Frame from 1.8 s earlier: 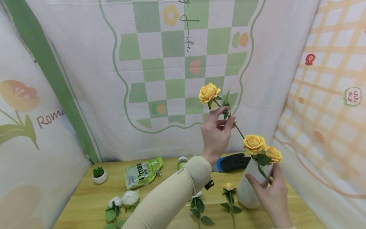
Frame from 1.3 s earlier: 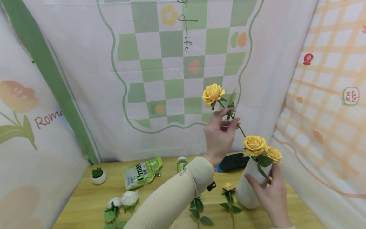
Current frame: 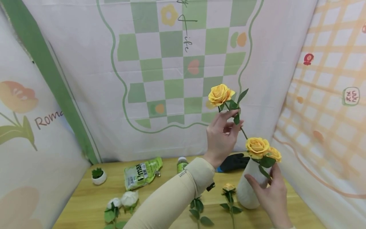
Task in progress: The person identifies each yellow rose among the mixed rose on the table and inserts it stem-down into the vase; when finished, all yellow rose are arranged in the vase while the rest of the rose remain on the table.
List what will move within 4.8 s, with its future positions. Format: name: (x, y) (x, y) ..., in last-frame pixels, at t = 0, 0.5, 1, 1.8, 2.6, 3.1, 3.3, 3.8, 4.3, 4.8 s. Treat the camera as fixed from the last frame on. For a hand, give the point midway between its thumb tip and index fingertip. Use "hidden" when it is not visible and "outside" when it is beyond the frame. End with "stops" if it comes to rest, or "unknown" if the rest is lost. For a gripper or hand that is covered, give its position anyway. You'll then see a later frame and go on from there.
yellow rose: (226, 106) (232, 107) (225, 102) (241, 111) (244, 130) (241, 131) (242, 129) (244, 130) (245, 135) (245, 134)
left hand: (249, 116) (249, 117) (248, 113) (256, 124) (261, 144) (257, 146) (256, 142) (256, 139) (258, 147) (251, 173)

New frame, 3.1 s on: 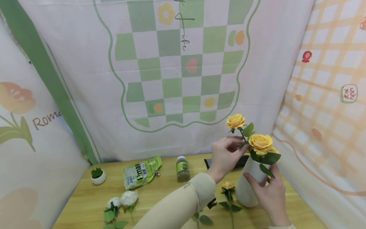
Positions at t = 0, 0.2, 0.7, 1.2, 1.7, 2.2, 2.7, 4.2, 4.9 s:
yellow rose: (229, 197) (229, 197) (229, 197) (229, 197) (229, 197) (229, 197) (230, 194) (227, 190) (226, 167)
left hand: (255, 144) (254, 141) (254, 137) (257, 146) (250, 172) (245, 199) (247, 213) (244, 218) (240, 188)

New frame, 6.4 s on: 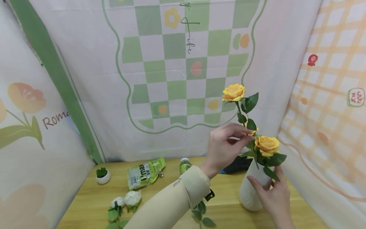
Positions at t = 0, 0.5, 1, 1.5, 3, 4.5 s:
yellow rose: (239, 111) (239, 107) (244, 111) (256, 122) (256, 141) (261, 148)
left hand: (259, 136) (259, 130) (263, 135) (269, 146) (264, 156) (221, 182)

